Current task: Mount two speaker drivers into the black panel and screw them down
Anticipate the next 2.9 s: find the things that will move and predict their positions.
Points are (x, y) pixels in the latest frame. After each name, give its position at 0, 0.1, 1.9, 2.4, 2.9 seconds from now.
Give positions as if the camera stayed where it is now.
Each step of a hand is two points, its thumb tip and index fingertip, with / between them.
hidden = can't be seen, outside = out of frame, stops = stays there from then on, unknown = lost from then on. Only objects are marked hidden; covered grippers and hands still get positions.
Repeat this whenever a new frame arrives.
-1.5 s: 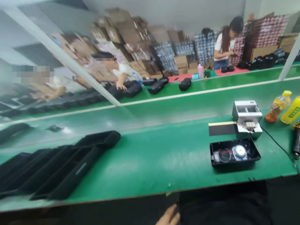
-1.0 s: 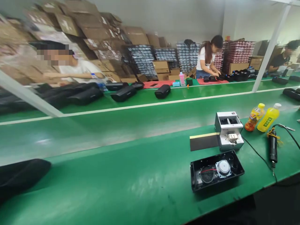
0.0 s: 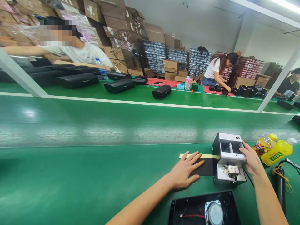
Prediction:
left hand: (199, 178)/(205, 162) (197, 176)/(203, 162) (170, 160)/(175, 161) (171, 161)/(176, 161) (173, 161)/(178, 162)

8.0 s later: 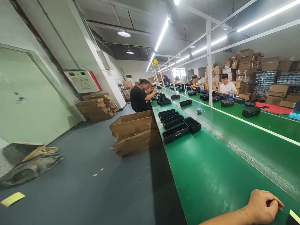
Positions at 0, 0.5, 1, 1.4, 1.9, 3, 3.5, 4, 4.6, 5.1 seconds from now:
left hand: (274, 205)/(284, 207) (274, 206)/(285, 209) (274, 196)/(281, 202) (276, 194)/(280, 199) (285, 207)/(292, 212) (285, 204)/(288, 208) (285, 205)/(289, 209) (285, 205)/(289, 208) (284, 204)/(289, 209) (288, 214)/(296, 220)

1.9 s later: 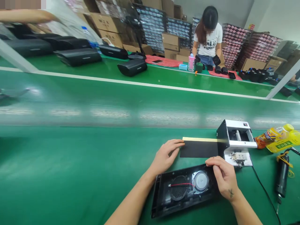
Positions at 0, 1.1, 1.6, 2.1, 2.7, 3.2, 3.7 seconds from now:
left hand: (179, 148)/(185, 145) (180, 146)/(184, 144) (180, 146)/(184, 144) (180, 146)/(184, 144) (179, 146)/(184, 144) (183, 150)/(189, 146) (186, 154)/(190, 148)
right hand: (215, 165)/(206, 166) (232, 153)/(232, 155) (245, 134)/(241, 134) (236, 159)/(234, 159) (234, 158)/(235, 159) (250, 136)/(248, 129) (253, 138)/(247, 127)

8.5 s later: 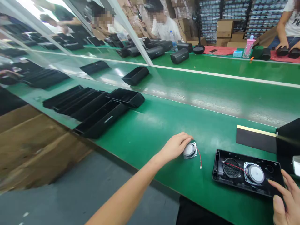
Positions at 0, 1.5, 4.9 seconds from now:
silver speaker driver with red wire: (190, 150) (236, 167) (233, 166)
left hand: (190, 141)/(193, 142) (232, 173)/(237, 163) (230, 173)/(235, 159)
right hand: (272, 195)/(267, 184) (257, 170)/(255, 170) unknown

